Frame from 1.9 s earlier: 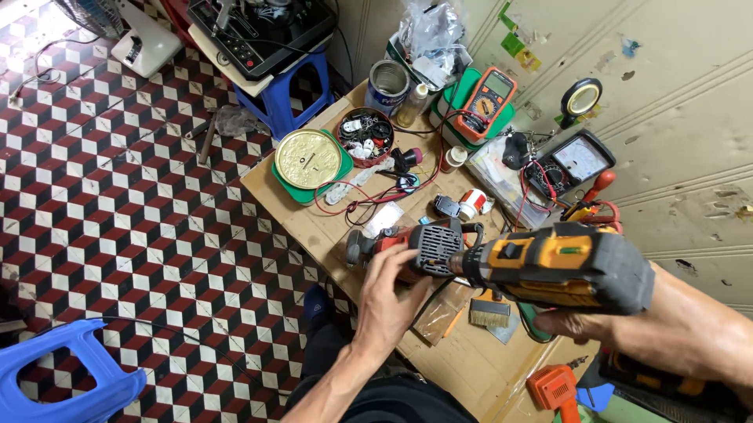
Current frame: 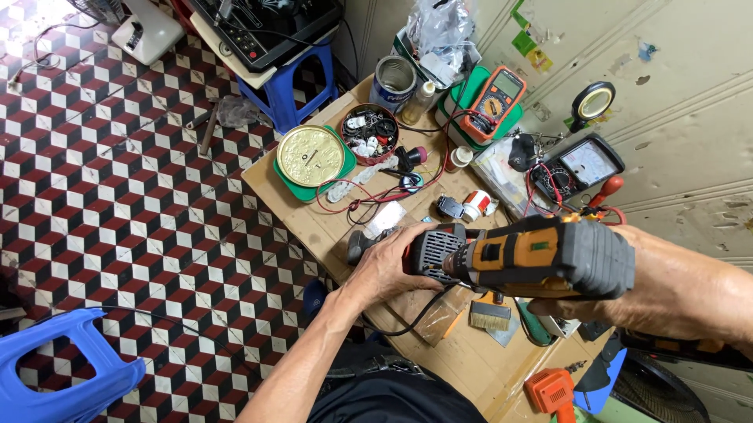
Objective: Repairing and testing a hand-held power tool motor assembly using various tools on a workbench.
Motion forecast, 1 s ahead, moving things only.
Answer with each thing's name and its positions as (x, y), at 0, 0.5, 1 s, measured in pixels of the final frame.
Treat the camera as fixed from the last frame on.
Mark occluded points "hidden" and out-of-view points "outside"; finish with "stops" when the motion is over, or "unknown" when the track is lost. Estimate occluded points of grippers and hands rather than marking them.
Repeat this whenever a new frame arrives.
orange and black cordless drill: (541, 257) (543, 267) (544, 275)

